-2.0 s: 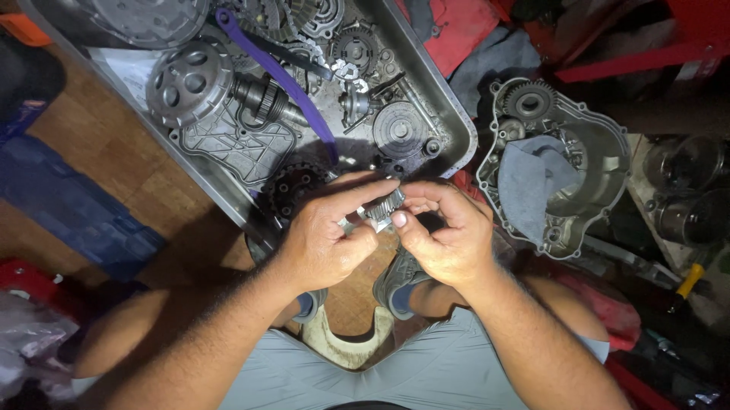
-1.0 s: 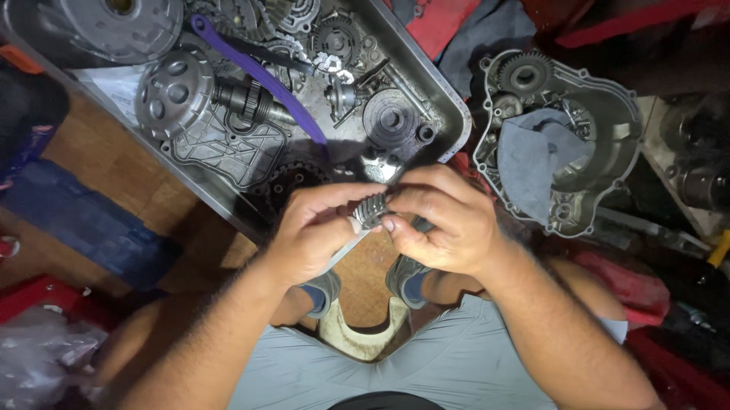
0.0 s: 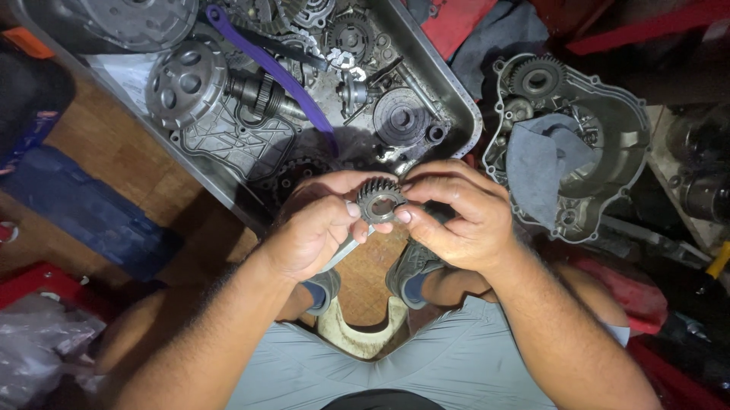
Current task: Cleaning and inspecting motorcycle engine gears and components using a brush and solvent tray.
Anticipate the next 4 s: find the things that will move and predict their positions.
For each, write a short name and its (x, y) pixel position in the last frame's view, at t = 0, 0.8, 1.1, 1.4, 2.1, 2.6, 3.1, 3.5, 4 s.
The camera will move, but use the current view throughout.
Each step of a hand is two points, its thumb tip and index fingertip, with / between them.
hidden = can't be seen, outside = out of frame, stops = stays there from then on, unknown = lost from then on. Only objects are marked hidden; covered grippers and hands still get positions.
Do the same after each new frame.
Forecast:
small helical gear: (380, 200) (380, 195) (381, 194) (378, 190) (376, 180) (377, 177) (378, 174) (387, 178) (385, 178)
left hand: (357, 212)/(388, 177) (358, 207)/(388, 174) (358, 205)/(388, 172) (357, 202)/(385, 169) (358, 195)/(381, 161) (357, 192)/(378, 156) (361, 191)/(370, 153) (374, 203)/(384, 158) (376, 200)/(383, 157)
right hand: (400, 206)/(408, 194) (402, 204)/(409, 199) (401, 204)/(410, 199) (399, 206)/(407, 202) (398, 207)/(395, 202) (399, 209)/(394, 203) (397, 206)/(389, 204) (388, 198)/(395, 199) (387, 197)/(401, 198)

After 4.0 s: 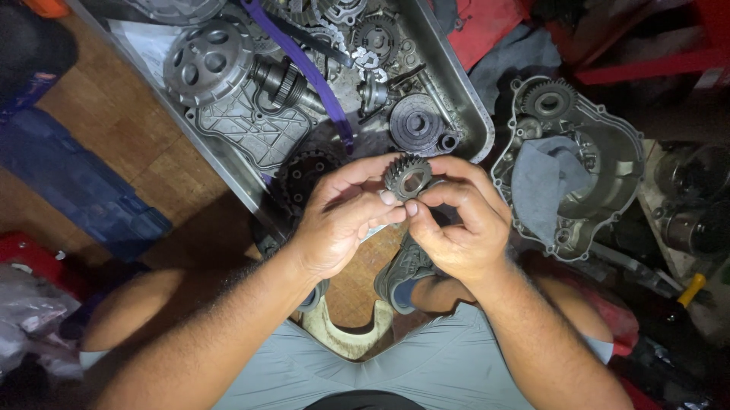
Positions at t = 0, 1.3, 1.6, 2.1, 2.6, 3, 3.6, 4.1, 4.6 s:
small helical gear: (407, 178) (407, 190) (406, 191) (406, 195) (404, 192) (411, 187) (408, 190) (417, 185) (404, 190)
left hand: (395, 198)/(404, 157) (389, 215)/(399, 175) (388, 216)/(397, 174) (388, 217)/(404, 178) (384, 195)/(401, 172) (394, 186)/(402, 169) (389, 196)/(403, 175) (394, 197)/(415, 194) (386, 197)/(405, 175)
right hand: (410, 195)/(423, 198) (409, 206)/(428, 200) (408, 209)/(426, 201) (406, 211)/(431, 208) (401, 219)/(425, 171) (396, 216)/(422, 165) (395, 214)/(425, 169) (421, 196)/(421, 173) (416, 202)/(421, 177)

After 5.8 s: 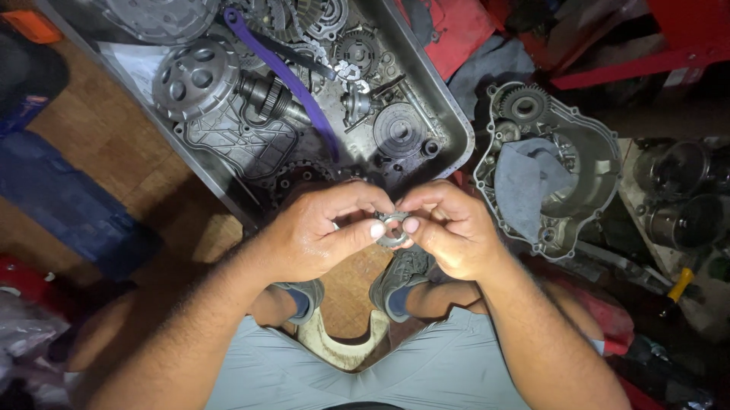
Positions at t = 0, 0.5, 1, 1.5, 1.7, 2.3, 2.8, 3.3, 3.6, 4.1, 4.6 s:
small helical gear: (392, 229) (393, 231) (393, 222) (395, 215) (396, 212) (397, 207) (396, 198) (397, 194) (397, 190) (396, 186) (393, 183)
left hand: (387, 228)/(401, 211) (383, 227)/(397, 213) (380, 219)/(394, 198) (378, 217)/(386, 191) (376, 217)/(383, 190) (374, 206)/(383, 189) (373, 203)/(378, 184) (375, 201)/(376, 182) (375, 201)/(374, 183) stops
right hand: (404, 224)/(399, 204) (403, 228)/(399, 212) (413, 219)/(408, 200) (419, 214)/(416, 193) (422, 210)/(418, 191) (423, 208)/(421, 188) (424, 205)/(424, 182) (425, 203)/(426, 182) (424, 203)/(427, 184) (420, 200)/(423, 183) (418, 204)/(423, 190)

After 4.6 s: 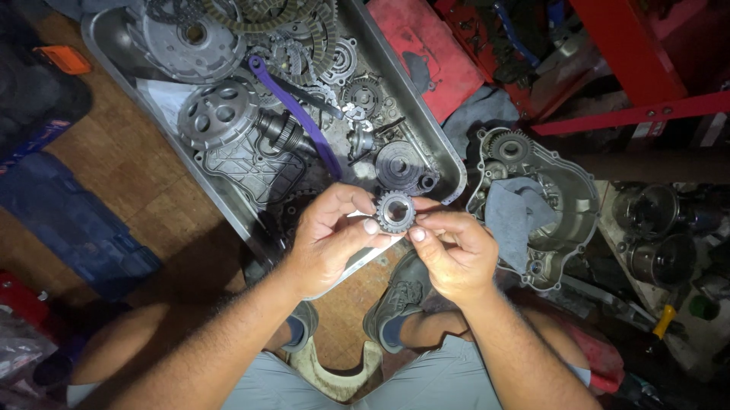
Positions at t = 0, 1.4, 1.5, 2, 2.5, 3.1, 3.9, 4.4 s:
small helical gear: (395, 212) (397, 217) (398, 217) (398, 216) (396, 214) (398, 211) (398, 209) (386, 225)
left hand: (377, 225)/(373, 211) (379, 230)/(374, 218) (382, 231)/(377, 219) (383, 233)/(380, 221) (385, 236)/(382, 226) (385, 231)/(387, 225) (387, 228)/(399, 227) (389, 247)/(388, 222)
right hand: (416, 231)/(421, 219) (410, 236)/(424, 223) (409, 237)/(423, 223) (402, 240)/(420, 221) (402, 238)/(420, 215) (397, 239)/(417, 214) (395, 236)/(410, 211) (385, 242)/(393, 209)

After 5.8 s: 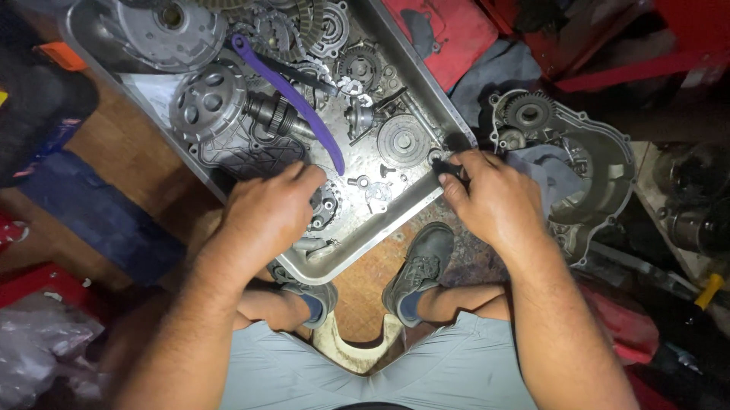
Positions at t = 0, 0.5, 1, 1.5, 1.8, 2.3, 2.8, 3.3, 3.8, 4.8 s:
small helical gear: hidden hidden hidden hidden hidden hidden hidden hidden (353, 98) outside
smooth round metal disc: (403, 141) (403, 141) (403, 141) (395, 154) (413, 140) (446, 137) (445, 139) (461, 130) (441, 155) (432, 162)
left hand: (302, 204)/(315, 184) (335, 219)/(347, 212) (334, 220)/(347, 210) (318, 225)/(344, 205) (324, 209)/(340, 202) (325, 211)/(341, 202) (319, 213)/(339, 203) (329, 209)/(341, 197) (365, 103)/(366, 78) (409, 66)/(405, 22)
right hand: (445, 180)/(453, 163) (424, 181)/(431, 163) (410, 172)/(408, 156) (399, 188)/(404, 161) (424, 169)/(419, 145) (488, 139)/(455, 125) (485, 139)/(459, 138) (503, 125)/(474, 117) (446, 144)/(447, 137) (412, 200)/(421, 170)

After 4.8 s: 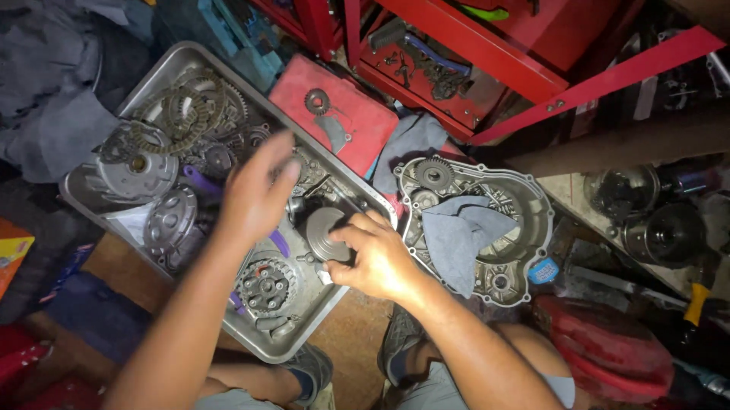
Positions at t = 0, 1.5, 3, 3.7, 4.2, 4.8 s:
smooth round metal disc: (330, 233) (341, 140) (356, 129) stops
large spur gear: (433, 174) (435, 175) (264, 236) (157, 225) (150, 225) (151, 224)
blue-grey rag: (461, 237) (461, 237) (461, 239) (411, 191) (323, 193) (282, 217)
left hand: (294, 166)/(289, 136) (324, 138)/(330, 118) (244, 232)/(252, 214) (111, 225)/(149, 204) (106, 228)/(137, 200) (114, 228)/(144, 206)
right hand: (329, 265)/(332, 239) (442, 187)/(451, 170) (482, 223)/(469, 219) (491, 183)/(464, 139) (352, 217)/(358, 164) (318, 249)/(310, 239)

